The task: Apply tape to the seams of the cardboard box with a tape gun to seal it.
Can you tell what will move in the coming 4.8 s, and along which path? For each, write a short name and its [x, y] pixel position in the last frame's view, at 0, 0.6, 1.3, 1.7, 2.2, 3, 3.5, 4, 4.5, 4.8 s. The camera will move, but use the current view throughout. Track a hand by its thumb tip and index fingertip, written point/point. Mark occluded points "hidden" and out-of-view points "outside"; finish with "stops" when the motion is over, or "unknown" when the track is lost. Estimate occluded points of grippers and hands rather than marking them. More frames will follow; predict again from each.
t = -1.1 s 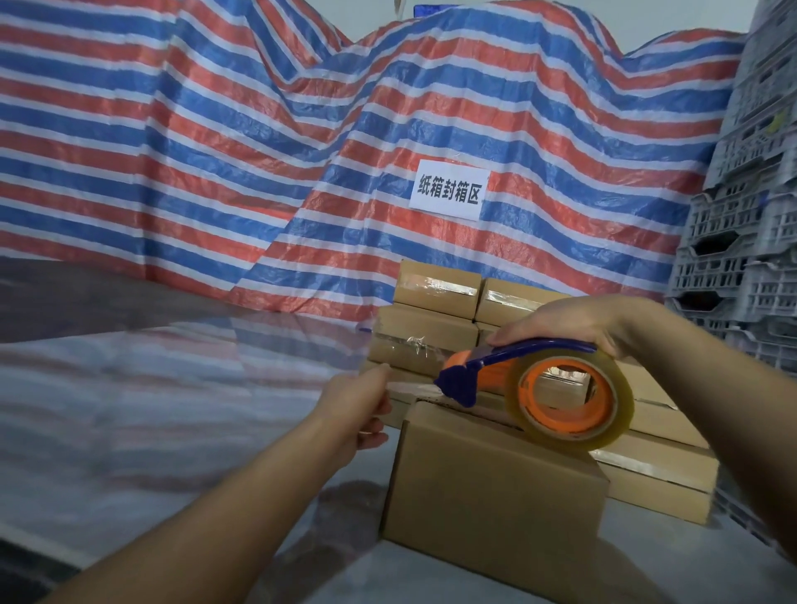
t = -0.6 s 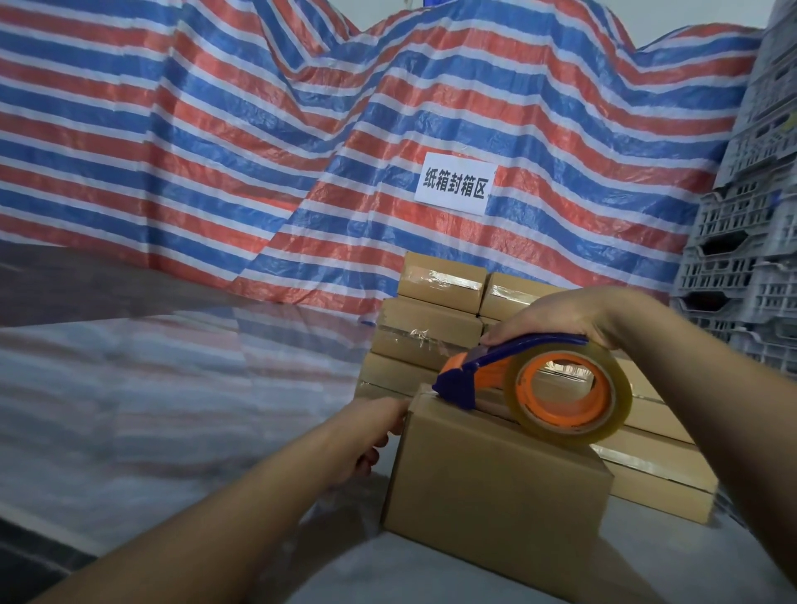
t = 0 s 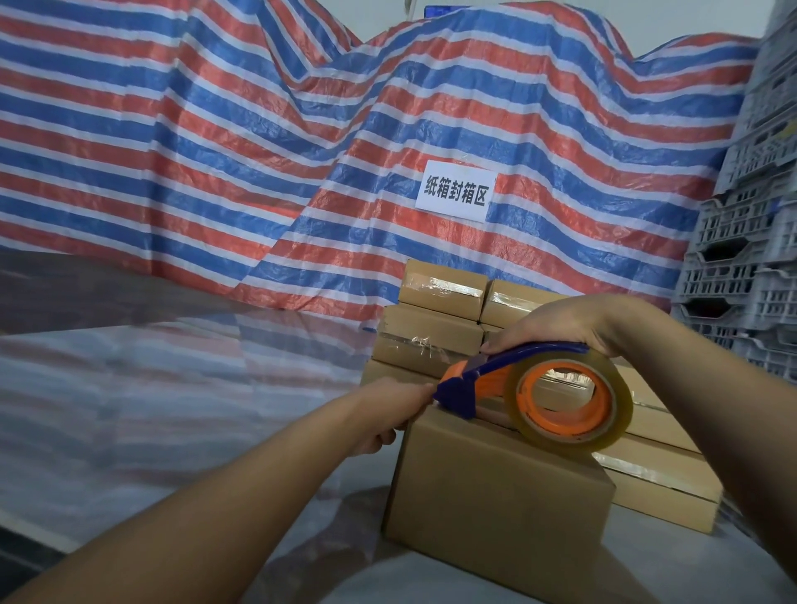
orange and blue tape gun: [536, 396] [644, 421] [655, 433] [679, 462] [686, 461] [704, 460] [718, 446] [682, 519] [716, 575] [748, 579]
brown cardboard box: [498, 501] [498, 501] [493, 508] [490, 502] stops
left hand: [439, 388]/[416, 413] [433, 387]/[417, 407] [541, 453]/[502, 414] [550, 457]/[508, 402] [636, 497]/[589, 428] [644, 508]/[605, 441] [633, 502]/[604, 441] [633, 500]/[609, 438] [632, 501]/[611, 443] [635, 512]/[611, 445]
right hand: [479, 346]/[487, 369] [583, 372]/[593, 401] [606, 378]/[620, 416] [631, 401]/[652, 439] [652, 404]/[656, 440] [643, 435]/[693, 436] [651, 431]/[706, 425] [663, 499]/[711, 498] [671, 507]/[742, 556] [633, 386]/[598, 381]

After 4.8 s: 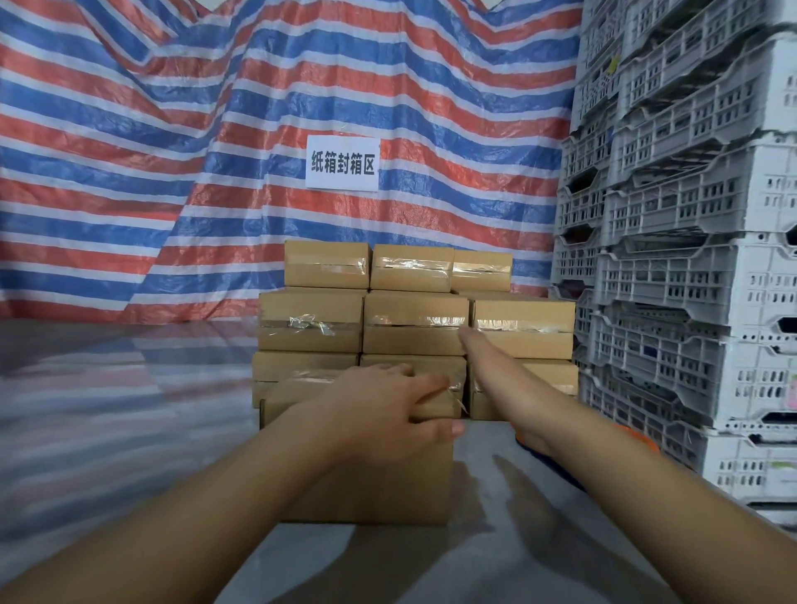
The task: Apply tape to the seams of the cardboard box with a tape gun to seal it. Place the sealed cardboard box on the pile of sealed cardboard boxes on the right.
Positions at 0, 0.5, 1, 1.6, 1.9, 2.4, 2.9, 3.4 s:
brown cardboard box: [359, 451] [360, 452] [361, 448] [358, 450] [388, 312] [481, 230] [512, 264] [496, 273]
left hand: [465, 423]/[456, 372] [452, 446]/[431, 362] [288, 356]/[311, 367] [297, 437]/[300, 416] [323, 305]/[305, 283] [458, 263]/[426, 194] [494, 255]/[477, 234] [483, 252]/[470, 247]
right hand: [460, 316]/[445, 319] [442, 354]/[419, 384] [437, 365]/[419, 388] [386, 451]/[417, 404] [428, 309]/[446, 293] [521, 212]/[514, 231] [535, 240]/[546, 256] [523, 250]/[521, 267]

